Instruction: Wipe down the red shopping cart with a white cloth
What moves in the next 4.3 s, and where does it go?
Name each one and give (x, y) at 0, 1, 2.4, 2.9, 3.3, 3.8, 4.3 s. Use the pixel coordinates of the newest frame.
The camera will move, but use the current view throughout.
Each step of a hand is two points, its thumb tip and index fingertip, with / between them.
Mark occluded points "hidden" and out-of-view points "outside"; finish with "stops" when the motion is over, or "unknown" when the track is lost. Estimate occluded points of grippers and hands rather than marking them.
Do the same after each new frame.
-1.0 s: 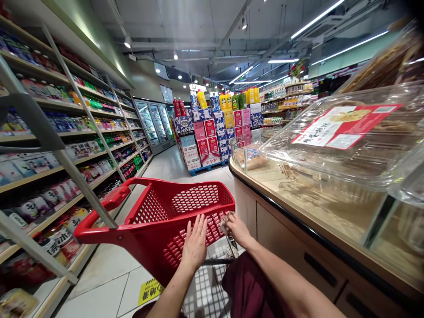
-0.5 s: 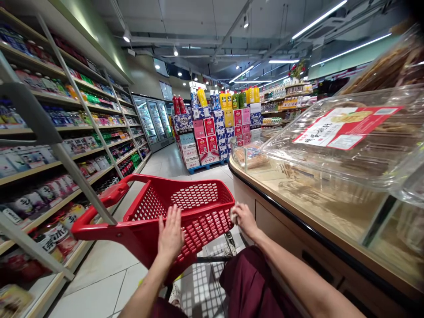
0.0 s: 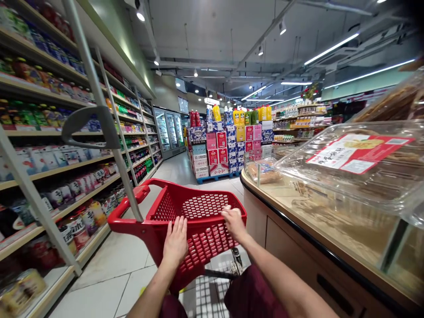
crumpled white cloth: (227, 210) hidden (174, 230) (196, 222) (221, 217) (242, 215) (236, 214)
left hand: (186, 239)/(186, 220) (172, 248)/(174, 225) (158, 250)/(162, 226) (182, 245)/(181, 225) (193, 246)/(194, 226) (199, 245)/(200, 225) (194, 244)/(194, 224)

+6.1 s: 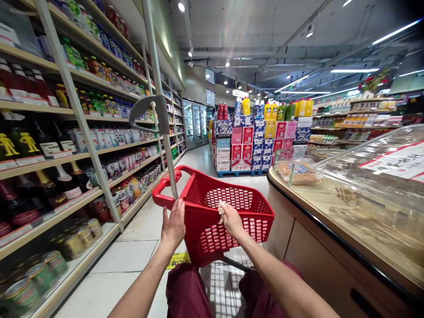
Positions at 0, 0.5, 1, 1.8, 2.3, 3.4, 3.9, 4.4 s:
crumpled white cloth: (221, 211) (208, 207) (229, 206) (245, 204) (263, 205) (262, 225) (246, 216) hidden
left hand: (182, 221)/(185, 202) (178, 219)/(177, 199) (196, 219)/(200, 202) (217, 222)/(219, 205) (226, 226)/(228, 208) (224, 227)/(227, 209) (209, 234)/(214, 216) (202, 238)/(206, 219)
right hand: (220, 214)/(212, 203) (204, 208)/(197, 200) (228, 212)/(221, 202) (254, 213)/(245, 202) (264, 214)/(255, 203) (262, 231)/(256, 228) (245, 228)/(238, 226) unknown

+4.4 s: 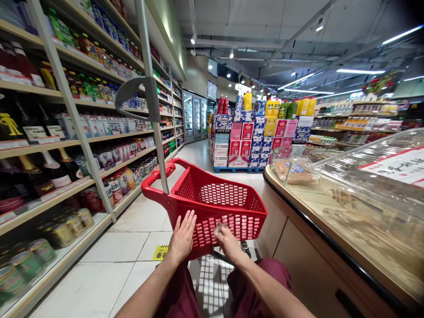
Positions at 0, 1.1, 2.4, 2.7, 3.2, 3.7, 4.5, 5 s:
crumpled white cloth: hidden (174, 228) (242, 206) (226, 205) (241, 201) (243, 202) (222, 202) (222, 203)
left hand: (191, 234)/(197, 215) (158, 232)/(160, 213) (192, 214)/(194, 196) (194, 216)/(195, 197) (198, 216)/(199, 198) (199, 217)/(200, 198) stops

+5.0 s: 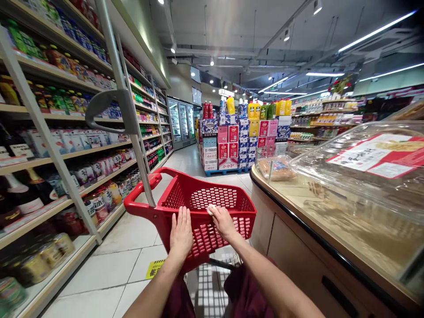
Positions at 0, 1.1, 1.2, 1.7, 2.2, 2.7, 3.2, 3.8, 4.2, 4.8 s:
red shopping cart: (201, 217) (203, 219) (205, 218) (193, 225) (199, 222) (205, 211) (207, 207) (208, 211) (201, 210) (205, 210)
crumpled white cloth: (211, 210) (216, 211) (222, 211) (126, 158) (173, 212) (190, 210) (223, 194) (233, 191) (219, 190) (189, 191)
left hand: (189, 230)/(188, 211) (178, 229)/(178, 209) (157, 223)/(153, 204) (139, 226)/(142, 204) (143, 229)/(145, 207) (173, 218)/(176, 203) (203, 204)/(206, 195) (192, 211)/(192, 192) (191, 217)/(193, 196) (193, 198)/(195, 191)
right hand: (217, 215)/(211, 209) (215, 216)/(209, 211) (219, 216)/(214, 210) (139, 174)/(121, 168) (179, 221)/(170, 218) (195, 217)/(184, 211) (229, 197)/(219, 195) (230, 193)/(222, 190) (222, 189)/(217, 190) (225, 188)/(225, 180)

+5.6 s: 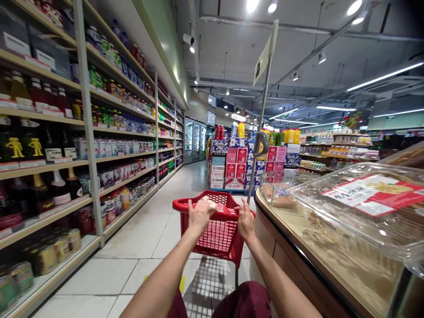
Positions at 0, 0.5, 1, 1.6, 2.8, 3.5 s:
crumpled white cloth: (210, 204) (200, 202) (225, 211) (184, 206) (199, 203) (213, 206)
left hand: (212, 209)/(215, 205) (208, 207)/(210, 202) (215, 210)/(219, 206) (188, 213)/(193, 205) (205, 209)/(209, 204) (211, 211)/(215, 207)
right hand: (240, 208)/(241, 198) (238, 207)/(239, 197) (239, 205)/(238, 198) (234, 211)/(232, 202) (241, 210)/(238, 204) (243, 209)/(239, 202)

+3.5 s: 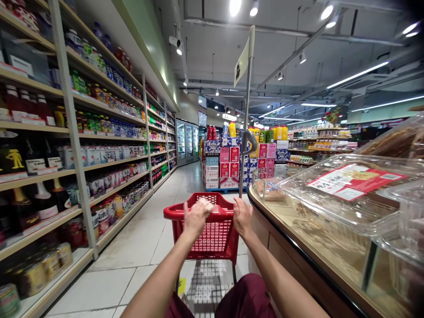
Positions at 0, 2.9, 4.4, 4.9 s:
crumpled white cloth: (207, 206) (229, 204) (229, 203) (208, 208)
left hand: (206, 211)/(210, 206) (198, 219)/(193, 210) (195, 222)/(196, 211) (194, 222)/(196, 211)
right hand: (235, 206)/(232, 199) (225, 211)/(219, 203) (228, 206)/(221, 205) (213, 211)/(208, 205)

